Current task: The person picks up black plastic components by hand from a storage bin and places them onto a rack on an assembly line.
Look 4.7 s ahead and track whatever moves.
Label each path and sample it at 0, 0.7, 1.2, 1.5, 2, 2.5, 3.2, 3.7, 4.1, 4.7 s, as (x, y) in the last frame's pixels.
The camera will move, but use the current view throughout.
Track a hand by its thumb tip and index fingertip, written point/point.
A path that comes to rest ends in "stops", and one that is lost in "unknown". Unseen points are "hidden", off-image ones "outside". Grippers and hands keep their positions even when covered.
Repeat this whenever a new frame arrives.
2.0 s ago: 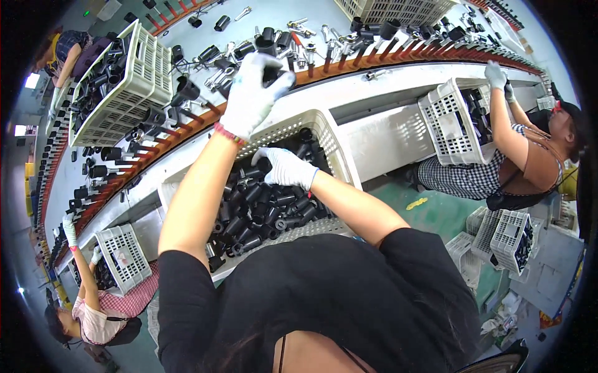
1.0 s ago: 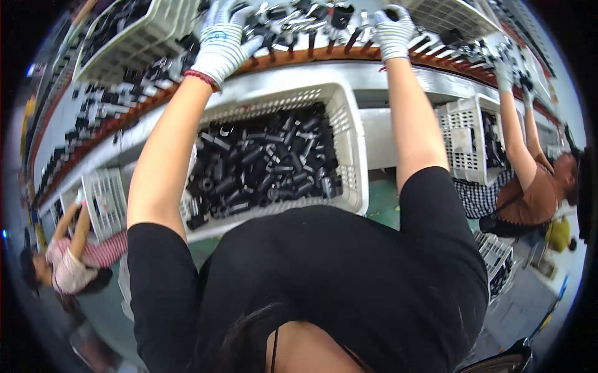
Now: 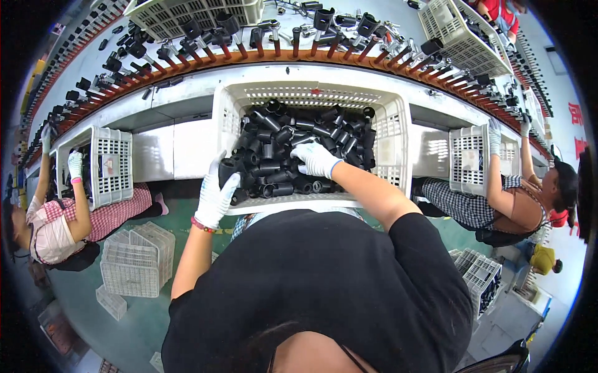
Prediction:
black plastic cup-shaped part: (229, 173) (269, 136) (352, 21) (325, 20) (267, 28) hidden hidden hidden hidden hidden
black plastic cup-shaped part: hidden (361, 170) (396, 173) (442, 109) (402, 38) (364, 25) (364, 25) (364, 25) hidden hidden
left hand: (239, 176)/(227, 155) (281, 140)/(279, 129) (365, 28)/(354, 17) (337, 28)/(330, 22) (232, 125)/(212, 101) (230, 99)/(216, 92) (231, 99)/(217, 87) (271, 170)/(268, 169) (273, 184)/(275, 168) (383, 60)/(378, 46)
right hand: (302, 168)/(294, 157) (354, 176)/(355, 170) (386, 184)/(391, 180) (431, 113)/(434, 112) (389, 50)/(392, 47) (374, 47)/(378, 40) (401, 35)/(408, 35) (330, 147)/(320, 135) (327, 177)/(321, 165) (360, 186)/(345, 168)

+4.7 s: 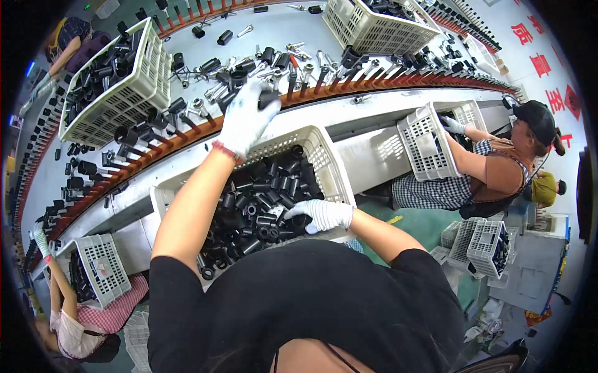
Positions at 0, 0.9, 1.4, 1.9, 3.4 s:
black plastic cup-shaped part: (266, 98) (194, 74) (124, 143) hidden hidden
black plastic cup-shaped part: (299, 222) (335, 70) (272, 77) (239, 86) hidden
left hand: (277, 105)/(268, 90) (210, 73)/(204, 63) (208, 139)/(206, 133) (220, 200)/(219, 194) (146, 190)/(149, 173)
right hand: (308, 230)/(289, 218) (326, 62)/(331, 56) (252, 83)/(259, 76) (296, 124)/(310, 116) (268, 148)/(260, 122)

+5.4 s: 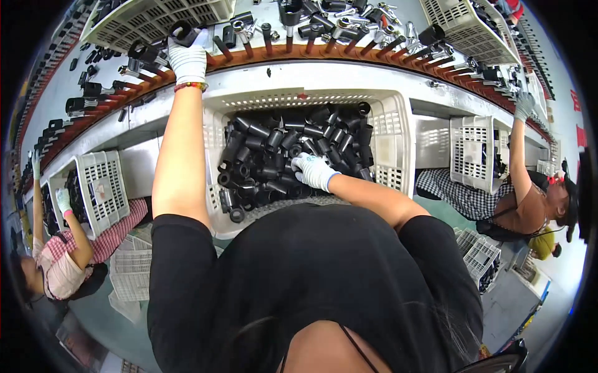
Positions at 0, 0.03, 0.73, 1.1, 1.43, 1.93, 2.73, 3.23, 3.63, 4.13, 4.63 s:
black plastic cup-shaped part: (183, 34) (190, 30) (123, 64) hidden hidden hidden hidden hidden hidden hidden hidden
black plastic cup-shaped part: hidden hidden hidden (378, 45) (332, 26) (263, 10) hidden hidden hidden hidden hidden
black plastic cup-shaped part: hidden hidden hidden (289, 139) (189, 26) (176, 37) hidden hidden hidden hidden hidden
black plastic cup-shaped part: hidden hidden hidden hidden hidden hidden (289, 147) (342, 19) (257, 8) hidden hidden
left hand: (217, 31)/(198, 28) (216, 36)/(194, 31) (274, 161)/(273, 162) (279, 160)/(283, 152) (211, 20)/(198, 26) (179, 27)/(165, 19) (111, 62)/(96, 57) (249, 141)/(244, 122) (246, 132)/(244, 114) (250, 120)/(244, 115) (259, 121)/(248, 112)
right hand: (299, 178)/(295, 165) (300, 177)/(297, 166) (290, 179)/(285, 175) (388, 44)/(377, 35) (319, 9)/(314, 7) (259, 101)/(256, 94) (289, 157)/(283, 144) (330, 21)/(336, 16) (242, 17)/(254, 4) (263, 138)/(259, 125) (270, 155)/(261, 149)

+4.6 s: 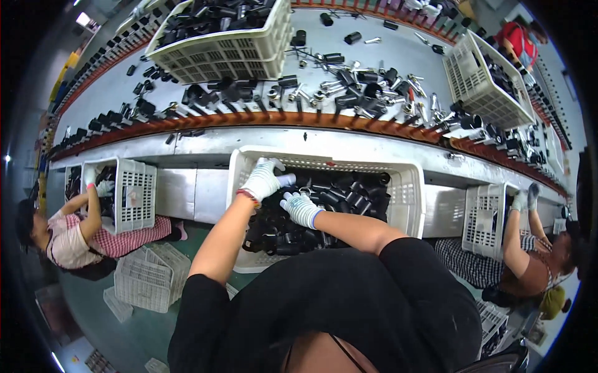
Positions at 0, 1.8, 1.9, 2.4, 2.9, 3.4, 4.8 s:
black plastic cup-shaped part: hidden (300, 175) (315, 117) (288, 77) (231, 85) hidden hidden
black plastic cup-shaped part: hidden (347, 192) (370, 177) (431, 101) (370, 85) (370, 85) hidden
black plastic cup-shaped part: hidden hidden hidden hidden hidden (345, 199) (427, 104)
left hand: (288, 179)/(280, 169) (306, 182)/(302, 171) (335, 123)/(324, 119) (303, 80)/(295, 73) (303, 192)/(305, 181) (337, 201)/(331, 187) (328, 205)/(335, 191)
right hand: (293, 212)/(286, 205) (340, 199)/(342, 185) (353, 181)/(360, 175) (416, 92)/(418, 92) (344, 179)/(345, 167) (339, 210)/(345, 194) (393, 154)/(400, 139)

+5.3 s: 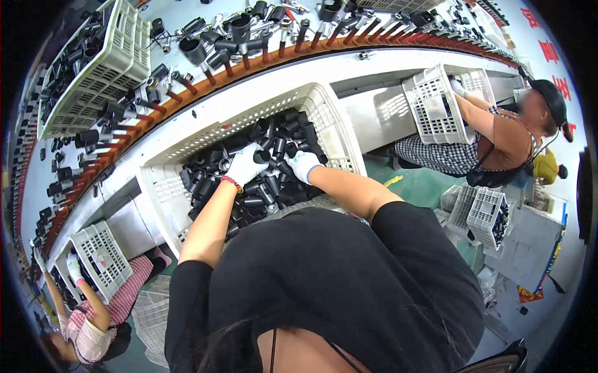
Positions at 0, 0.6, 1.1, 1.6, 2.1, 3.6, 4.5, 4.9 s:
black plastic cup-shaped part: (263, 157) (251, 63) (255, 11) (201, 47) (155, 73) hidden hidden hidden
black plastic cup-shaped part: hidden (336, 174) (353, 50) (355, 13) hidden hidden hidden hidden
black plastic cup-shaped part: hidden hidden hidden hidden hidden (267, 9) (169, 64) hidden
left hand: (266, 165)/(261, 152) (263, 72)/(255, 54) (266, 13)/(255, 8) (215, 47)/(203, 42) (283, 151)/(288, 142) (275, 16)/(261, 14) (284, 190)/(290, 172) (307, 187)/(304, 176)
right hand: (292, 165)/(287, 160) (301, 241)/(320, 236) (236, 231)/(252, 179) (350, 7)/(358, 9) (289, 15)/(296, 6) (303, 183)/(302, 167) (299, 6)/(308, 5) (321, 187)/(322, 185)

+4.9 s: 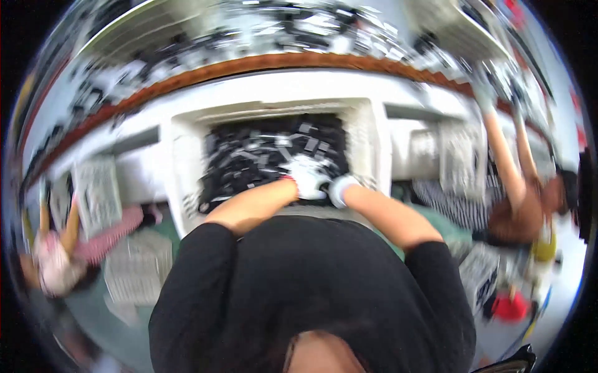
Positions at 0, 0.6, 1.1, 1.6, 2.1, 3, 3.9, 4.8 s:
black plastic cup-shaped part: hidden (313, 134) (290, 101) (262, 65) (233, 31) hidden hidden hidden
black plastic cup-shaped part: hidden hidden hidden (371, 98) (373, 27) (227, 33) hidden hidden
black plastic cup-shaped part: hidden hidden hidden hidden hidden (309, 18) (295, 15) hidden
left hand: (325, 194)/(325, 183) (317, 150)/(317, 128) (343, 29)/(342, 12) (303, 34)/(306, 10) (276, 185)/(283, 167) (286, 180)/(285, 159) (260, 112)/(257, 93) (252, 26)/(255, 17)
right hand: (338, 199)/(338, 198) (314, 207)/(315, 184) (300, 194)/(304, 171) (360, 101)/(362, 95) (371, 31)/(376, 26) (291, 21)/(297, 16) (316, 178)/(318, 172) (397, 30)/(400, 33)

